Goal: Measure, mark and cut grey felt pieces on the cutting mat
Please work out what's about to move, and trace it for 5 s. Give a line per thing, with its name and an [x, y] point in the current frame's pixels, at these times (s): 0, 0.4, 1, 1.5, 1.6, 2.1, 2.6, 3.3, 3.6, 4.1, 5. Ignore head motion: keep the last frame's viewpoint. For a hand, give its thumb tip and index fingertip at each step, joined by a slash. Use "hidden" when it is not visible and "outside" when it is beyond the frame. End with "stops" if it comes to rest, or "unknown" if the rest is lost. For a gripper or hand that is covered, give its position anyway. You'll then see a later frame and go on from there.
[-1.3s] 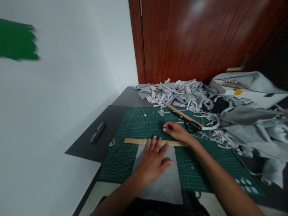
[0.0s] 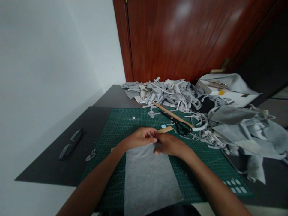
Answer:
wooden ruler: [144, 138] [144, 138] [149, 135] [148, 136] [148, 136] [160, 140] [166, 141] [157, 140] [158, 148] [161, 167] [164, 172]
grey felt square: [151, 174] [150, 175] [158, 167] [158, 167] [158, 167] [158, 169] [158, 166] [149, 149] [149, 155] [150, 157] [148, 152]
left hand: [159, 141]/[160, 135] [159, 139]/[160, 140] [149, 139]/[150, 136] [150, 137]/[152, 132] [150, 136]/[153, 129] [159, 143]/[160, 142] [156, 157]/[159, 141] [158, 143]/[157, 136] [155, 150]/[155, 148] [163, 172]/[163, 169] [171, 180]/[171, 171]
right hand: [157, 152]/[152, 142] [160, 146]/[158, 144] [161, 135]/[158, 131] [162, 132]/[160, 132] [163, 132]/[159, 132] [166, 143]/[173, 141] [168, 150]/[171, 144] [167, 148]/[169, 144] [168, 149]/[171, 146] [162, 143]/[162, 142] [160, 141]/[161, 139]

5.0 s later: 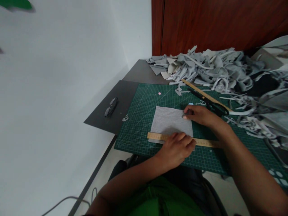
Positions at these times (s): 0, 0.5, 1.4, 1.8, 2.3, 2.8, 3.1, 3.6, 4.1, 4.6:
left hand: [191, 148]/[192, 142] [188, 146]/[190, 140] [189, 148]/[188, 147] [189, 148]/[188, 146] [189, 145]/[190, 145] [188, 144]/[191, 143] [188, 143]/[192, 142] [187, 144]/[190, 143] [196, 153]/[191, 148] [198, 161]/[187, 153]
right hand: [184, 117]/[184, 115] [182, 115]/[184, 113] [182, 115]/[184, 112] [181, 115]/[185, 112] [183, 114]/[184, 110] [184, 114]/[184, 110] [183, 114]/[184, 109] [186, 106]/[186, 107] [179, 118]/[181, 113] [173, 132]/[173, 132]

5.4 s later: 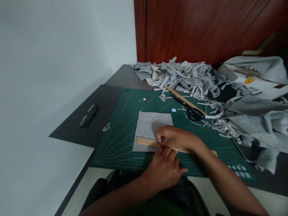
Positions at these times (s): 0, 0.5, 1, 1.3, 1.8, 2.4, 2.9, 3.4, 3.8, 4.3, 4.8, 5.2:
wooden ruler: [174, 148] [171, 128] [171, 120] [171, 120] [170, 124] [175, 115] [170, 119] [169, 121] [169, 122] [169, 120] [172, 120] [172, 120]
left hand: [188, 172]/[175, 161] [180, 160]/[174, 154] [174, 156]/[172, 158] [179, 160]/[174, 155] [185, 164]/[173, 152] [181, 160]/[173, 152] [183, 162]/[173, 152] [188, 166]/[172, 153] [188, 168]/[172, 153] [185, 164]/[172, 153] [183, 162]/[172, 152] [183, 162]/[172, 152]
right hand: [163, 143]/[161, 144] [159, 126]/[155, 122] [164, 120]/[159, 118] [164, 120]/[158, 117] [166, 126]/[160, 122] [173, 116]/[171, 115] [170, 119]/[169, 119] [169, 122]/[166, 122] [169, 122]/[166, 122] [169, 124]/[167, 119] [176, 125]/[173, 118] [175, 124]/[174, 120]

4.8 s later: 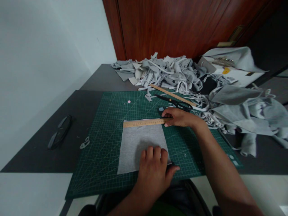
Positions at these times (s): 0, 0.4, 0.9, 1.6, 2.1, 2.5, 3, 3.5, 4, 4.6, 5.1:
wooden ruler: [161, 121] [161, 121] [160, 122] [163, 123] [156, 125] [158, 124] [158, 123] stops
left hand: [177, 166]/[164, 157] [177, 166]/[164, 157] [181, 169]/[165, 158] [184, 172]/[166, 160] [183, 171]/[165, 159] [183, 171]/[165, 159] [179, 169]/[164, 157] [155, 138]/[152, 144] [143, 125]/[144, 121] [145, 124]/[147, 121] [145, 124]/[149, 123]
right hand: [166, 126]/[162, 119] [164, 125]/[163, 120] [164, 125]/[164, 123] [164, 127]/[164, 121] [149, 130]/[140, 128] [155, 127]/[139, 128] [155, 127]/[139, 128] [153, 126]/[143, 130] [155, 120]/[145, 120] [164, 122]/[162, 123] [165, 125]/[162, 123]

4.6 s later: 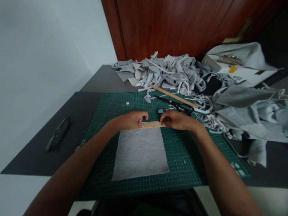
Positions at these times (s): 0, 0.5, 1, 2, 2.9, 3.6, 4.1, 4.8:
light blue tailor's chalk: [161, 111] [161, 111] [161, 111] [153, 126] [159, 119] stops
right hand: [164, 125]/[162, 126] [164, 128]/[162, 126] [163, 110]/[160, 109] [154, 128]/[154, 129] [159, 120]/[160, 120] [160, 118]/[157, 122] [159, 118]/[156, 122] [158, 119]/[156, 123]

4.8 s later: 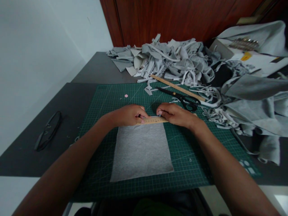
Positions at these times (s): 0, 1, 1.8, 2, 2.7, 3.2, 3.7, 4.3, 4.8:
light blue tailor's chalk: [160, 115] [160, 113] [161, 111] [161, 114] [160, 116] [164, 105] [166, 105] [165, 109] hidden
left hand: [144, 121]/[151, 122] [144, 122]/[150, 121] [144, 122]/[150, 121] [144, 122]/[151, 122] [144, 122]/[151, 122] [145, 123]/[151, 123] [145, 123]/[151, 123] [147, 130]/[148, 122] [152, 139]/[155, 132]
right hand: [159, 113]/[158, 117] [159, 111]/[158, 116] [160, 109]/[160, 114] [160, 111]/[159, 115] [159, 113]/[159, 118] [164, 102]/[163, 107] [159, 106]/[164, 107] [159, 104]/[164, 104] [163, 125]/[162, 120]

